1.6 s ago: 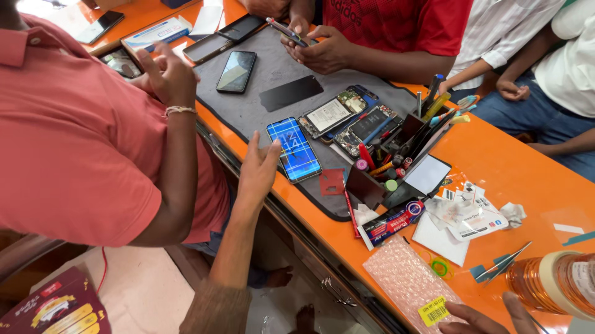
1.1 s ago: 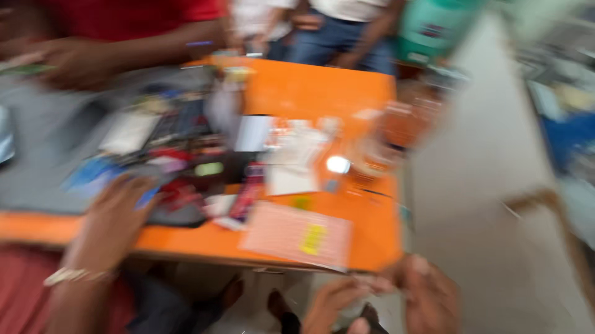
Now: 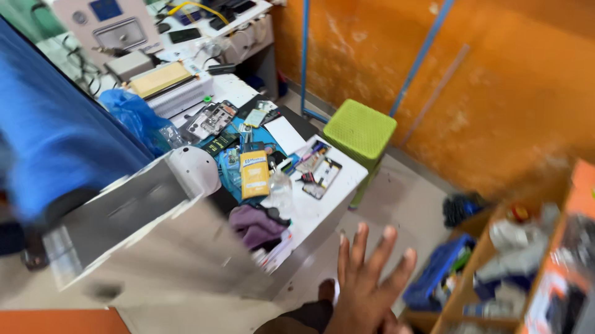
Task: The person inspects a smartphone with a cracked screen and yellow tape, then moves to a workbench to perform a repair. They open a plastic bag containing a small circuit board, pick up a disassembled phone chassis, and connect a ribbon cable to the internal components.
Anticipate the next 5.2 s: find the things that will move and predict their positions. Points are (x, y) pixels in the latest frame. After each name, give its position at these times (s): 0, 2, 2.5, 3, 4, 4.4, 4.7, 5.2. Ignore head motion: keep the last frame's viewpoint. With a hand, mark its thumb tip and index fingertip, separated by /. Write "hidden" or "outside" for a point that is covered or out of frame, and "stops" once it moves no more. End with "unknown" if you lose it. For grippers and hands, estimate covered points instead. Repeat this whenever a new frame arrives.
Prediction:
right hand: (339, 325)/(320, 309) (194, 152)/(195, 149) (194, 164)/(194, 160) (281, 168)/(276, 171) (244, 128)/(238, 128) (246, 128)/(241, 128) (236, 120)/(226, 117) (230, 113)/(219, 112)

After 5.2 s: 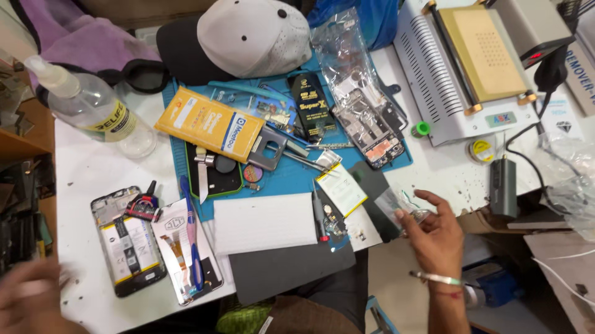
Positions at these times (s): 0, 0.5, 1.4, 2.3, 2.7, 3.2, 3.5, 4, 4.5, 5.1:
small clear plastic parts bag: (398, 206) (296, 280) (281, 260) (262, 280) (263, 274) (263, 275) (247, 260) (254, 260) (251, 271) (218, 266)
left hand: (123, 256)/(98, 234) (282, 274)/(288, 266) (259, 267)/(270, 253) (267, 262)/(271, 255) (260, 259)/(260, 252) (240, 248)/(236, 247) (228, 242)/(227, 242) (251, 234)/(259, 235) (240, 235)/(254, 240) (207, 235)/(225, 238)
right hand: (398, 214)/(413, 196) (312, 277)/(320, 233) (292, 265)/(289, 253) (269, 282)/(268, 264) (273, 275)/(270, 266) (274, 267)/(276, 263) (286, 276)/(288, 271) (268, 270)/(266, 250) (265, 287)/(261, 276) (242, 288)/(234, 262)

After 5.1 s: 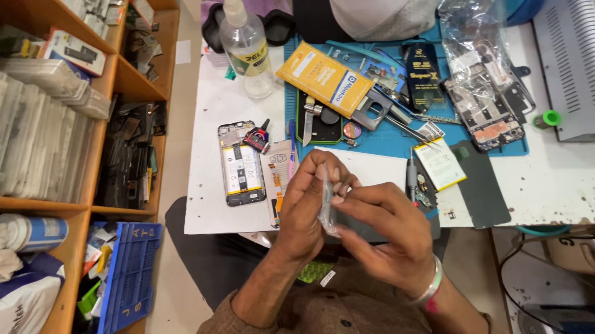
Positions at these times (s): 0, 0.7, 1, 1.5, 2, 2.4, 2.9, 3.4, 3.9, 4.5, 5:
small clear plastic parts bag: (326, 201) (326, 206) (324, 198) (327, 200) (332, 202) (347, 197) (365, 194) (357, 218) (360, 217) (346, 221) (346, 221)
small green circuit board: hidden hidden hidden hidden hidden (345, 201) (353, 193) (448, 189) (503, 184) (524, 133) outside
phone chassis with copper patch: (483, 111) (483, 111) (483, 111) (483, 111) (483, 111) (483, 111) (483, 111) (483, 111) (483, 111) (474, 103) outside
left hand: (322, 170)/(334, 179) (313, 168)/(325, 175) (313, 158)/(322, 162) (311, 153)/(320, 160) (333, 163)/(339, 175) (326, 164)/(339, 173) (333, 165)/(343, 168) (343, 198)/(339, 189) (335, 189)/(330, 178) (339, 189)/(337, 180) (436, 102)/(485, 56)
right hand: (339, 230)/(342, 201) (335, 240)/(338, 233) (336, 226)/(345, 186) (328, 232)/(335, 229) (346, 214)/(353, 204) (360, 198)/(372, 189) (361, 210)/(363, 195) (459, 195)/(459, 188) (499, 200)/(507, 187) (479, 132)/(541, 121) outside

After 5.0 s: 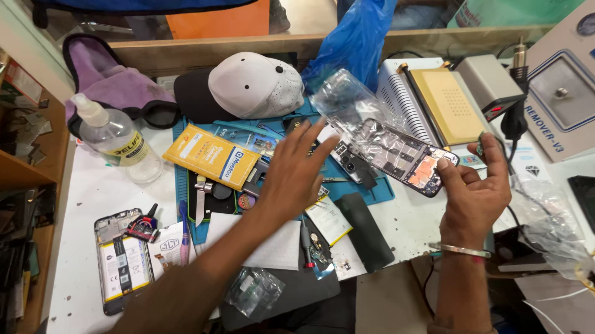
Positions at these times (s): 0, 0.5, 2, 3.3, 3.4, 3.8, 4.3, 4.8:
small green circuit board: (480, 148) hidden hidden (262, 274) (261, 270) (263, 266) (255, 256) (248, 258)
phone chassis with copper patch: (407, 158) (400, 196) (241, 287) (167, 253) (166, 253) (170, 253) (163, 258) (157, 262)
long clear plastic sleeve: (358, 111) (347, 134) (188, 166) stops
left hand: (314, 172)/(333, 137) (329, 119)/(343, 108) (237, 224)/(293, 255) (128, 288)/(204, 221) (129, 288)/(209, 223) (138, 288)/(215, 220) (143, 300)/(198, 223) (147, 305)/(203, 227)
right hand: (440, 166)/(483, 138) (441, 207)/(464, 177) (302, 200)/(298, 168) (269, 267)/(280, 246) (269, 265)/(279, 247) (269, 262)/(276, 253) (256, 281)/(266, 252) (251, 275)/(255, 253)

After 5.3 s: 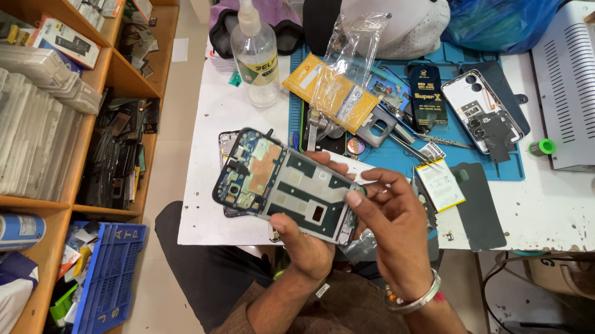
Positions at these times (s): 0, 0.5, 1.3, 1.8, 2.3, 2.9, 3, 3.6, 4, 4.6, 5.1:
small green circuit board: (358, 192) (303, 249) (302, 241) (302, 239) (315, 269) (289, 265) (291, 266) (257, 272) (295, 264) (318, 261) (317, 265)
phone chassis with copper patch: (288, 187) (231, 241) (232, 233) (231, 242) (252, 244) (225, 245) (225, 246) (182, 253) (229, 238) (274, 220) (276, 216)
white foam sheet: (358, 169) (358, 169) (358, 169) (358, 169) (358, 169) (361, 162) (378, 146) (477, 96) (466, 102) stops
orange ribbon cable: hidden hidden hidden hidden hidden hidden hidden hidden hidden (344, 232) (342, 221)
left hand: (274, 223)/(320, 158) (206, 276)/(253, 209) (283, 252)/(280, 237) (287, 252)/(281, 237) (309, 278)/(302, 251) (288, 269)/(250, 226) (288, 270)/(251, 227) (288, 265)/(253, 227) (287, 263)/(260, 230) (314, 271)/(312, 259) (313, 274)/(313, 259)
right hand: (352, 198)/(362, 177) (303, 243)/(303, 224) (309, 244)/(315, 215) (308, 238)/(319, 218) (330, 264)/(328, 236) (380, 157)/(391, 129) (407, 141)/(414, 119) (498, 100)/(516, 86) (364, 145)/(357, 136) (366, 244)/(351, 235) (345, 250)/(347, 215)

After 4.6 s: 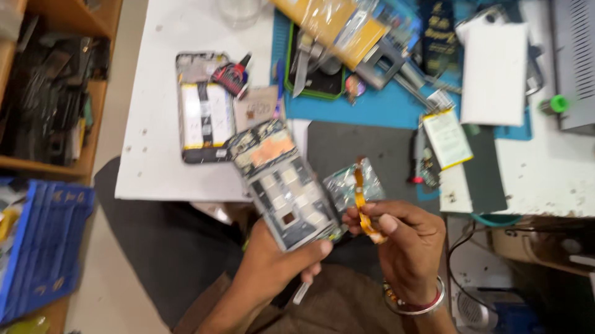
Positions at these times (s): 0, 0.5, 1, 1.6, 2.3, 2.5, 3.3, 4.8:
small green circuit board: (330, 236) (331, 239) (334, 256) (334, 264) (337, 265) (334, 262) (322, 234) (322, 250)
phone chassis with copper patch: (284, 188) (289, 183) (297, 193) (307, 205) (311, 206) (306, 207) (274, 189) (282, 196)
orange ribbon cable: (363, 206) (361, 193) (364, 182) (337, 200) (359, 210) (372, 190) (398, 208) (294, 209)
left hand: (326, 245)/(322, 233) (326, 247)/(325, 232) (327, 265)/(327, 238) (331, 276)/(334, 249) (333, 276)/(332, 253) (331, 275)/(330, 255) (323, 245)/(319, 235) (308, 225)/(327, 224)
right hand: (386, 220)/(370, 210) (362, 224)/(368, 187) (363, 222)/(371, 176) (342, 240)/(342, 190) (354, 237)/(357, 186) (371, 231)/(367, 184) (393, 217)/(424, 185) (328, 246)/(320, 226)

